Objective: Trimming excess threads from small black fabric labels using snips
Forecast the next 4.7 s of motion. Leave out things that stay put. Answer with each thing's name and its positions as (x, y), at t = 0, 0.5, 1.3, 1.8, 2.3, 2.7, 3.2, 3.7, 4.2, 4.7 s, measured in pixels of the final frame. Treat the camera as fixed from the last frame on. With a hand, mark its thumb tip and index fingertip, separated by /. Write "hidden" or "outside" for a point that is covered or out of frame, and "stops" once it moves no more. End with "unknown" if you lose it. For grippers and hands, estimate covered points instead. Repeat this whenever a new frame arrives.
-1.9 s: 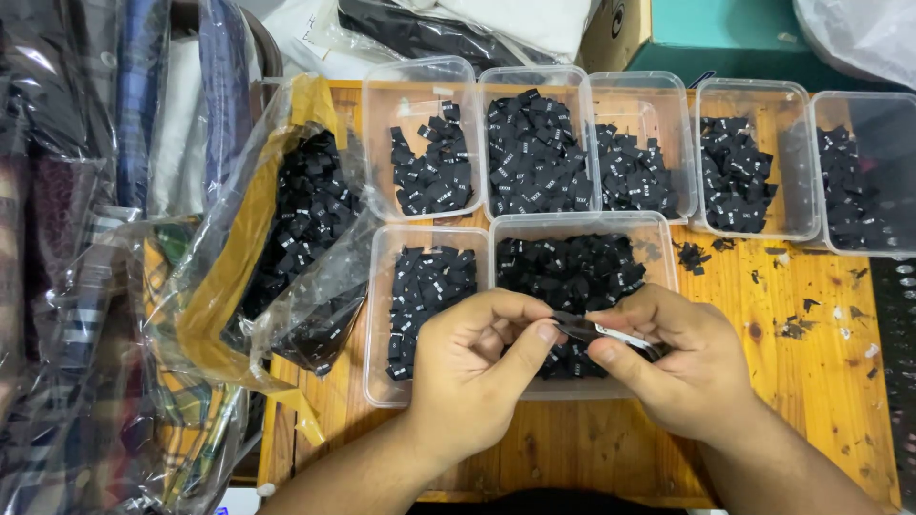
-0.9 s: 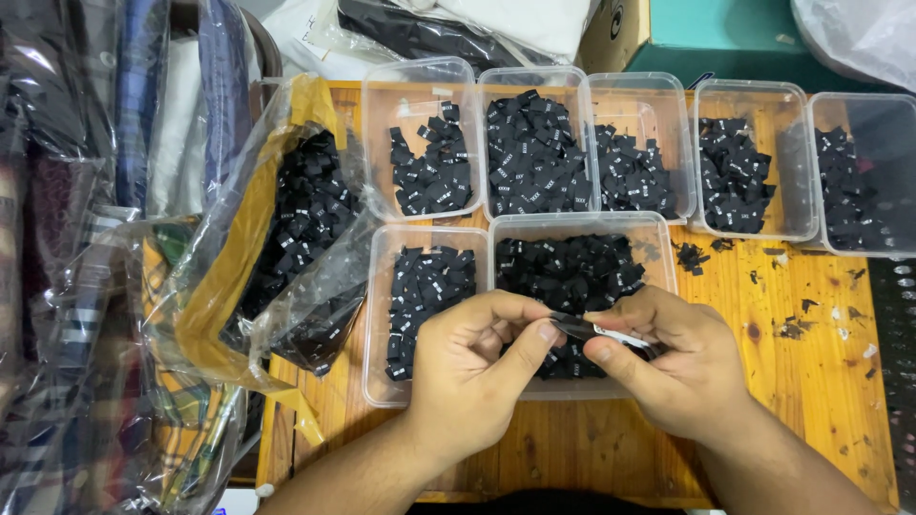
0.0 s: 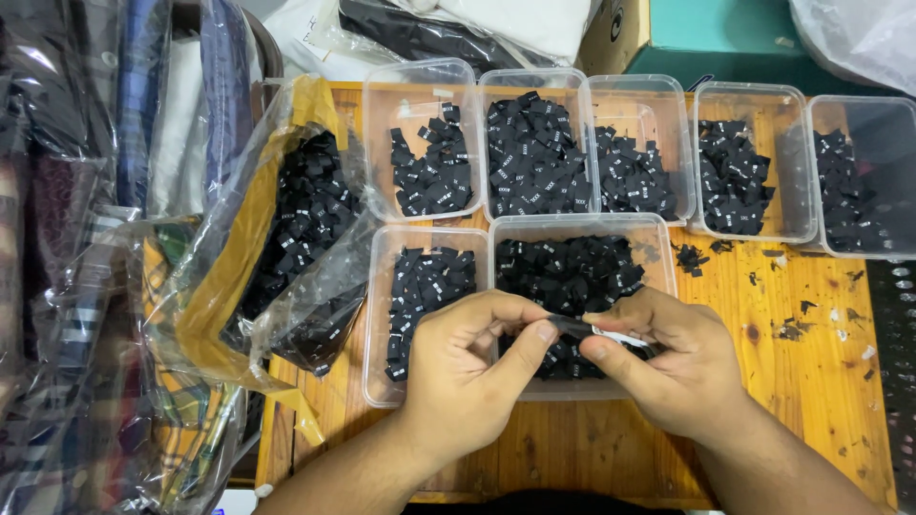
black thread snips: (603, 335) (603, 333) (611, 320) (608, 315) (632, 297) (638, 310) (619, 338) (596, 329) (573, 334) (573, 337)
small black fabric label: (552, 322) (552, 322) (557, 319) (558, 313) (568, 279) (581, 278) (578, 343) (549, 313) (547, 317) (552, 321)
left hand: (549, 324)/(549, 327) (551, 326)/(549, 329) (552, 328)/(555, 318) (551, 330)/(544, 295) (539, 363)/(575, 295) (552, 377)/(588, 290) (573, 344)/(577, 341) (539, 323)/(533, 312) (539, 326)/(513, 302) (545, 331)/(517, 309)
right hand: (587, 346)/(599, 331) (593, 344)/(600, 332) (610, 331)/(608, 312) (619, 314)/(592, 304) (617, 316)/(599, 293) (602, 327)/(601, 318) (583, 353)/(589, 354) (609, 344)/(582, 355) (582, 352)/(574, 366) (582, 356)/(576, 365)

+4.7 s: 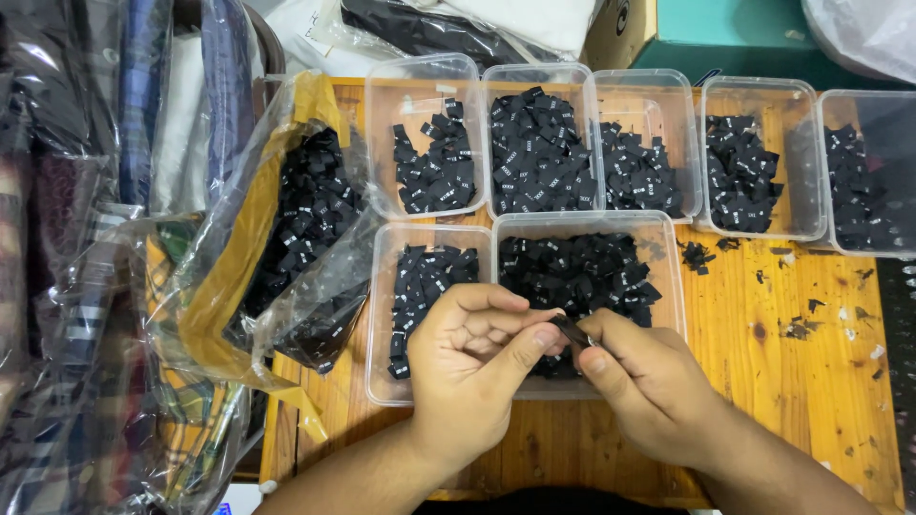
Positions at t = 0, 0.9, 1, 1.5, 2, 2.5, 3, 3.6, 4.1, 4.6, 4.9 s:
black thread snips: (578, 336) (577, 338) (578, 338) (636, 320) (634, 321) (689, 271) (868, 209) (769, 261) (596, 330) (595, 328) (670, 289)
small black fabric label: (557, 320) (557, 325) (558, 325) (568, 326) (579, 336) (633, 293) (806, 208) hidden hidden hidden hidden
left hand: (550, 330)/(522, 308) (550, 332)/(528, 311) (552, 336)/(529, 311) (560, 337)/(557, 292) (582, 350)/(556, 270) (540, 315)/(554, 301) (563, 316)/(573, 318) (539, 315)/(552, 313) (513, 312)/(522, 310) (515, 317)/(523, 318) (552, 327)/(561, 324)
right hand: (587, 355)/(581, 364) (581, 354)/(574, 363) (589, 354)/(579, 365) (600, 329)/(598, 329) (587, 335)/(588, 332) (645, 295)/(636, 295) (816, 203)/(813, 223) (702, 258)/(718, 266) (594, 372)/(626, 343) (591, 355)/(613, 336) (605, 315)/(645, 317)

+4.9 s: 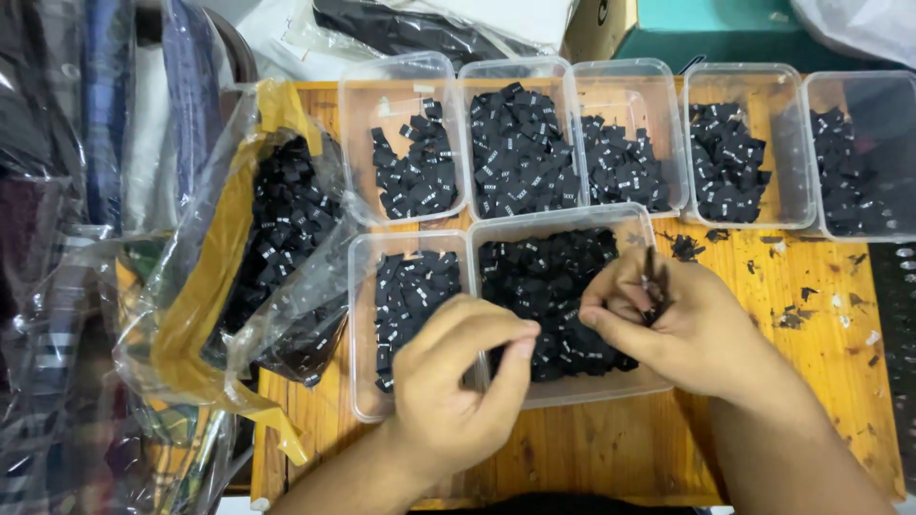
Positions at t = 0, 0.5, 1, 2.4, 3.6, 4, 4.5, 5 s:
black thread snips: (653, 286) (667, 316) (654, 303) (656, 322) (670, 237) (588, 154) (561, 329) (557, 325)
small black fabric label: (582, 310) (562, 331) (563, 338) (547, 340) (577, 267) hidden hidden hidden
left hand: (526, 334)/(534, 331) (572, 343)/(556, 325) (554, 346)/(558, 347) (543, 340)/(531, 312) (512, 327)/(519, 306) (479, 318)/(488, 308) (452, 328)/(460, 329) (454, 325)/(463, 325)
right hand: (589, 315)/(629, 316) (583, 328)/(650, 332) (576, 345)/(644, 333) (582, 352)/(638, 344) (592, 271)/(646, 274) (543, 176)/(594, 177) (559, 347)/(534, 328) (557, 340)/(543, 323)

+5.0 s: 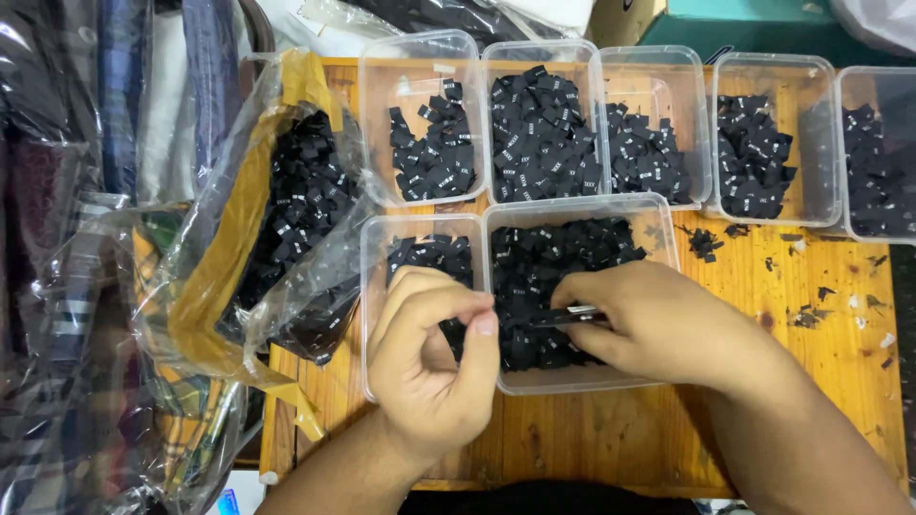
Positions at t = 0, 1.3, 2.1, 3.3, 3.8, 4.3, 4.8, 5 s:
black thread snips: (572, 315) (633, 318) (651, 307) (626, 312) (607, 309) (593, 324) stops
small black fabric label: hidden (562, 331) (553, 331) (561, 323) (541, 310) stops
left hand: (479, 308)/(487, 309) (530, 326)/(523, 303) (557, 343)/(548, 339) (561, 340)/(565, 300) (538, 319)/(543, 313) (534, 318)/(537, 319) (538, 326)/(540, 323) (538, 325)/(540, 321)
right hand: (572, 330)/(558, 311) (577, 341)/(586, 345) (597, 319)/(586, 308) (572, 323)/(582, 331) (613, 325)/(580, 305) (596, 338)/(576, 311) (587, 345)/(573, 312) (587, 345)/(571, 311)

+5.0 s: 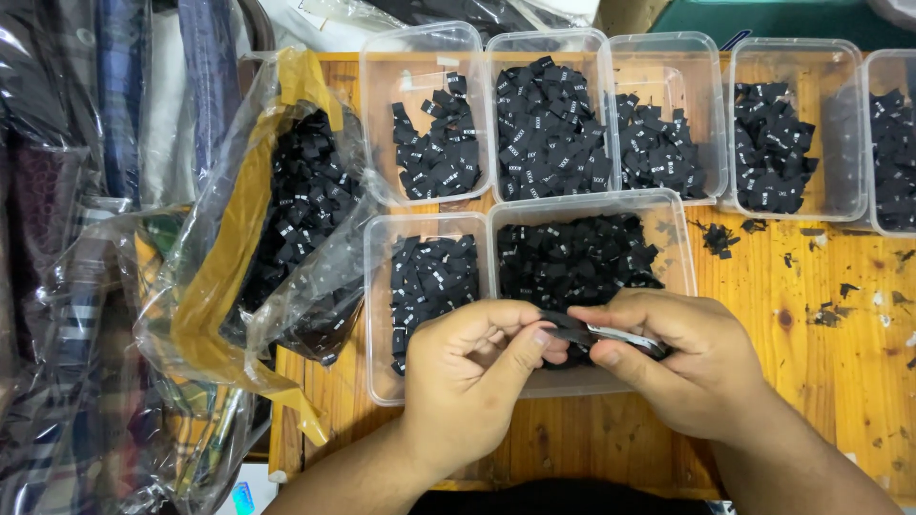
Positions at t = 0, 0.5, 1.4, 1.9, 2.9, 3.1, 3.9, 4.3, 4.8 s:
black thread snips: (601, 333) (600, 334) (604, 340) (607, 340) (607, 341) (606, 341) (609, 341) (621, 324) (642, 299)
small black fabric label: (548, 319) (547, 323) (550, 329) (551, 331) (551, 332) (550, 332) (554, 332) (548, 313) (561, 289)
left hand: (544, 331)/(546, 327) (549, 333)/(550, 332) (555, 335)/(557, 338) (552, 335)/(558, 335) (554, 338)/(558, 341) (553, 337)/(558, 337) (559, 339)/(562, 346) (543, 330)/(542, 288) (538, 356)/(573, 299)
right hand: (596, 350)/(579, 314) (592, 348)/(578, 316) (594, 352)/(581, 325) (598, 357)/(585, 320) (597, 359)/(590, 323) (598, 360)/(591, 320) (599, 356)/(591, 323) (617, 340)/(603, 306) (625, 327)/(601, 297)

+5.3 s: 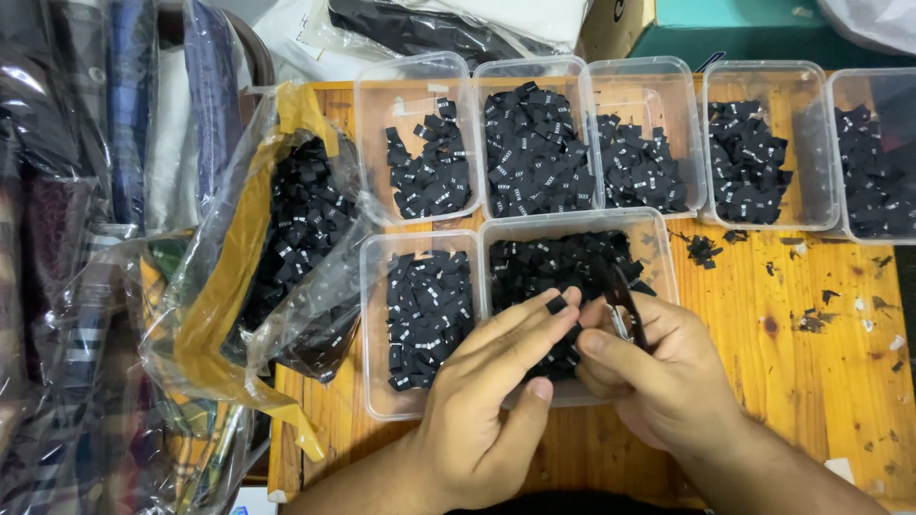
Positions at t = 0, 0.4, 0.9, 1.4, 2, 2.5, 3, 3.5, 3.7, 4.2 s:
black thread snips: (624, 313) (621, 345) (619, 338) (601, 332) (588, 340) (584, 342) (584, 344) (585, 347) (599, 339) (585, 345)
small black fabric label: (557, 305) (552, 360) (514, 335) (528, 324) (523, 327) stops
left hand: (542, 375)/(569, 309) (556, 362)/(574, 348) (526, 344)/(519, 309) (526, 340)/(527, 316) (517, 340)/(520, 329) (521, 340)/(521, 333) stops
right hand: (588, 337)/(584, 336) (576, 361)/(583, 362) (582, 360)/(570, 330) (602, 349)/(588, 325) (588, 358)/(583, 331) (584, 359)/(580, 335) (581, 360)/(579, 337) (580, 360)/(578, 337) (598, 348)/(592, 330) (580, 361)/(580, 337)

